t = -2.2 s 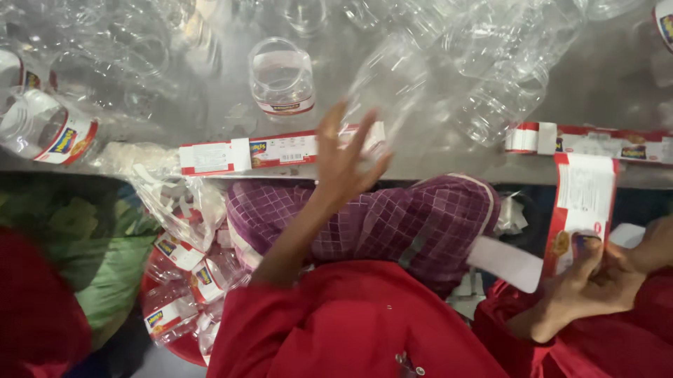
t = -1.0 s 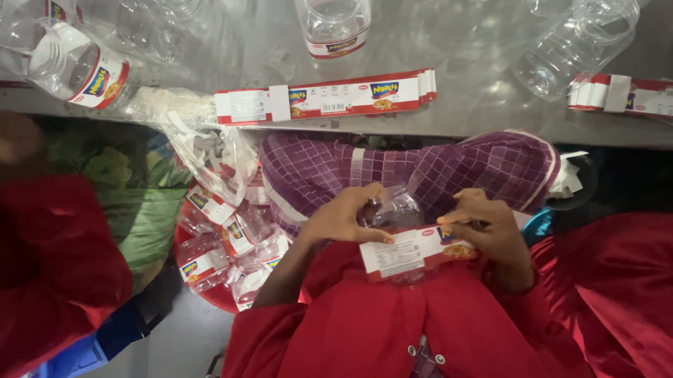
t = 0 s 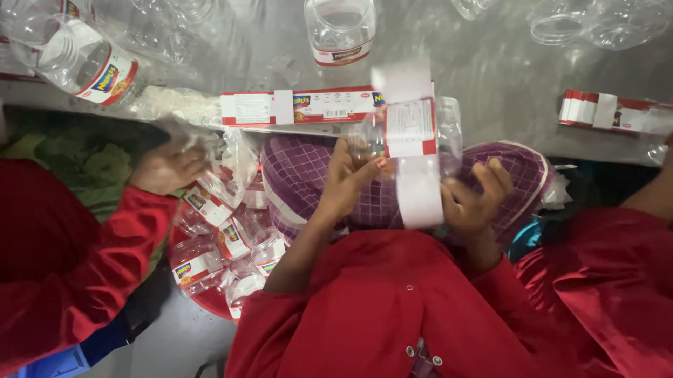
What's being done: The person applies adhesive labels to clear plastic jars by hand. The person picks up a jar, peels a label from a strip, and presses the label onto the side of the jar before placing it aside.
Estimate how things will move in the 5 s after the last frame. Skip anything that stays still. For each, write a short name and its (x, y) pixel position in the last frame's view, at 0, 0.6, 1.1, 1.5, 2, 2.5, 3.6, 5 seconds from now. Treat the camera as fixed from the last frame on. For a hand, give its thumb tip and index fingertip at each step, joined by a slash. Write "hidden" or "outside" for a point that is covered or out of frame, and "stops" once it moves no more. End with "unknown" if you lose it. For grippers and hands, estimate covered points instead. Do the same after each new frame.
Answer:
clear plastic jar: (412, 131) (440, 161) (418, 140) (415, 160) (375, 149) (261, 34) (266, 37) (266, 37)
red and white label: (411, 136) (447, 162) (423, 139) (422, 161) (389, 149) (256, 19) (271, 57) (271, 57)
red and white label: hidden (414, 59) (414, 59) (414, 59) (414, 59) (388, 86) (387, 207) (407, 232)
left hand: (380, 162)/(370, 149) (394, 189)/(376, 156) (393, 155)/(376, 138) (399, 179)/(381, 161) (375, 169)/(345, 151) (296, 57)/(274, 22) (378, 193)/(377, 184) (390, 211)/(395, 199)
right hand: (433, 183)/(461, 171) (407, 154)/(453, 113) (415, 208)/(427, 188) (428, 178)/(432, 169) (430, 146)/(438, 146) (372, 160)/(363, 151) (384, 186)/(383, 171) (424, 188)/(424, 189)

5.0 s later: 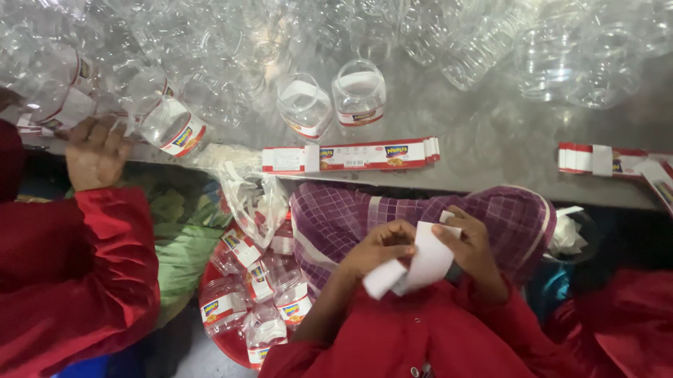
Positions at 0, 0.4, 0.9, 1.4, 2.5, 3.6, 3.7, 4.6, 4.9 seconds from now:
clear plastic jar: (475, 55) (475, 55) (475, 55) (475, 55) (519, 11) (422, 265) (421, 265) (424, 281) (428, 266)
red and white label: (421, 257) (401, 255) (423, 254) (449, 230) outside (545, 218) (502, 241) (458, 275) (416, 253)
left hand: (409, 248)/(413, 238) (413, 233)/(418, 222) (432, 230)/(437, 220) (431, 221)/(434, 209) (533, 64)/(529, 10) (412, 266)/(408, 224) (412, 261)/(401, 225) (404, 292)/(397, 262) (401, 276)/(400, 244)
right hand: (440, 229)/(441, 231) (422, 224)/(421, 215) (442, 218)/(442, 209) (609, 233)/(617, 232) outside/(667, 262) (585, 245)/(591, 247) (546, 254)/(546, 252) (441, 267)/(441, 262) (431, 261)/(430, 249)

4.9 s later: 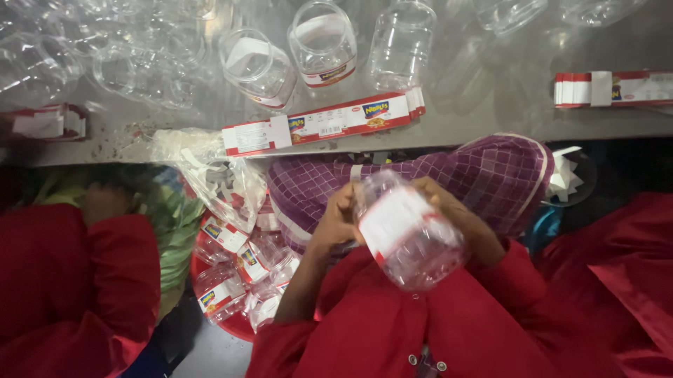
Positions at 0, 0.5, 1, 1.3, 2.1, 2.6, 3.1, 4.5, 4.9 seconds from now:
clear plastic jar: (408, 231) (379, 151) (392, 184) (403, 178) (303, 110) (309, 99) stops
red and white label: (393, 219) (379, 163) (396, 183) (407, 179) (310, 119) (314, 115) (312, 121) stops
red and white label: hidden hidden hidden hidden (381, 200) (382, 199) (351, 193) (319, 170) (409, 226)
left hand: (381, 245)/(376, 212) (365, 185)/(343, 173) (382, 199)/(362, 184) (389, 205)/(371, 185) (339, 128)/(320, 123) (303, 70)/(302, 27) (420, 192)/(414, 167) (279, 165)/(271, 154) (394, 212)/(399, 204)
right hand: (411, 221)/(410, 208) (422, 181)/(445, 174) (402, 215)/(405, 200) (413, 200)/(413, 195) (439, 151)/(427, 152) (430, 145)/(421, 145) (431, 168)/(418, 152) (399, 209)/(402, 200) (426, 201)/(429, 192)

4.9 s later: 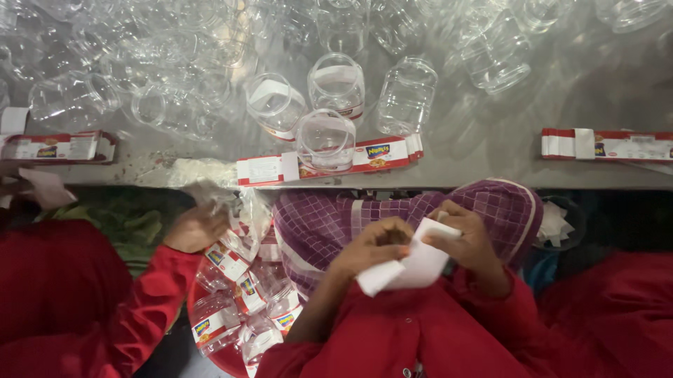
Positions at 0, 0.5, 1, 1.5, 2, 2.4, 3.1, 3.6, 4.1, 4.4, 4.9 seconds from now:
clear plastic jar: (406, 96) (406, 96) (406, 96) (406, 96) (406, 96) (403, 98) (392, 268) (394, 273) (400, 274) (418, 263) (411, 203)
red and white label: (412, 262) (409, 259) (427, 236) (433, 213) (534, 219) (605, 275) (410, 288) (419, 278) (416, 285) (401, 243) (411, 209)
left hand: (399, 248)/(403, 241) (417, 233)/(420, 220) (424, 226)/(416, 225) (426, 205)/(422, 189) (461, 141)/(441, 108) (432, 101)/(399, 52) (385, 265)/(376, 244) (392, 282)/(375, 257) (387, 296)/(377, 260) (383, 272)/(386, 236) (391, 227)/(370, 214)
right hand: (429, 240)/(432, 231) (425, 221)/(424, 210) (558, 209)/(557, 209) (542, 210)/(544, 211) (534, 219)/(536, 215) (650, 248)/(639, 247) (445, 270)/(442, 263) (449, 264)/(450, 253) (421, 257)/(423, 252) (421, 248)/(416, 238) (439, 235)/(490, 224)

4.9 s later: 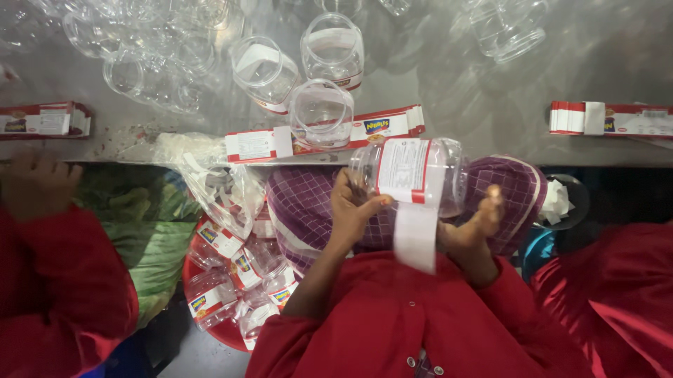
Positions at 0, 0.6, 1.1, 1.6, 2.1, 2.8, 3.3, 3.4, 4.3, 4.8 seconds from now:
clear plastic jar: (410, 173) (427, 188) (424, 175) (415, 117) (377, 38) (404, 59) stops
red and white label: (410, 181) (431, 189) (432, 174) (437, 118) (384, 25) (401, 79) stops
red and white label: hidden hidden hidden hidden hidden (349, 132) (378, 164) (439, 210) (402, 230) (407, 217)
left hand: (388, 199)/(365, 185) (398, 198)/(381, 195) (415, 213)/(385, 194) (423, 146)/(390, 135) (395, 77)/(391, 47) (373, 145)/(368, 139) (410, 167)/(415, 167) (430, 191)/(430, 192) (405, 193)/(407, 184) (411, 199)/(416, 184)
right hand: (438, 207)/(493, 195) (426, 210)/(427, 205) (437, 205)/(467, 179) (458, 154)/(471, 135) (449, 141)/(454, 127) (396, 149)/(398, 132) (395, 158)/(397, 134) (396, 155)/(399, 134) (413, 188)/(412, 176) (443, 179)/(459, 171)

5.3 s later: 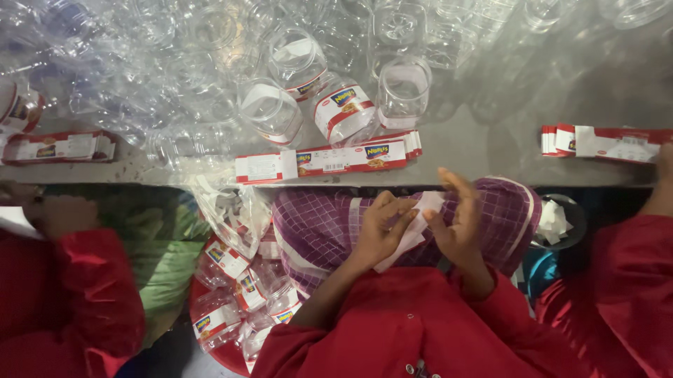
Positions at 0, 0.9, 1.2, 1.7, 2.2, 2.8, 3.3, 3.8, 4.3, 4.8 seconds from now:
clear plastic jar: (400, 29) (400, 29) (400, 29) (400, 29) (400, 29) (400, 29) (400, 29) outside (383, 165) (373, 197)
red and white label: (412, 229) (356, 219) (419, 254) (408, 248) (423, 255) (428, 221) (496, 194) (598, 233) (639, 200) (666, 222)
left hand: (413, 216)/(416, 205) (279, 180)/(284, 183) (411, 241)/(415, 233) (419, 220)/(417, 213) (439, 228)/(446, 211) (420, 211)/(426, 194) (496, 200)/(500, 167) (437, 31)/outside (368, 179)/(340, 150) (393, 186)/(374, 168)
right hand: (434, 207)/(457, 183) (441, 228)/(446, 225) (437, 228)/(449, 228) (425, 209)/(429, 195) (449, 212)/(449, 201) (556, 210)/(558, 206) (518, 224)/(524, 218) (643, 232)/(641, 230) (656, 227)/(641, 232) outside/(660, 246)

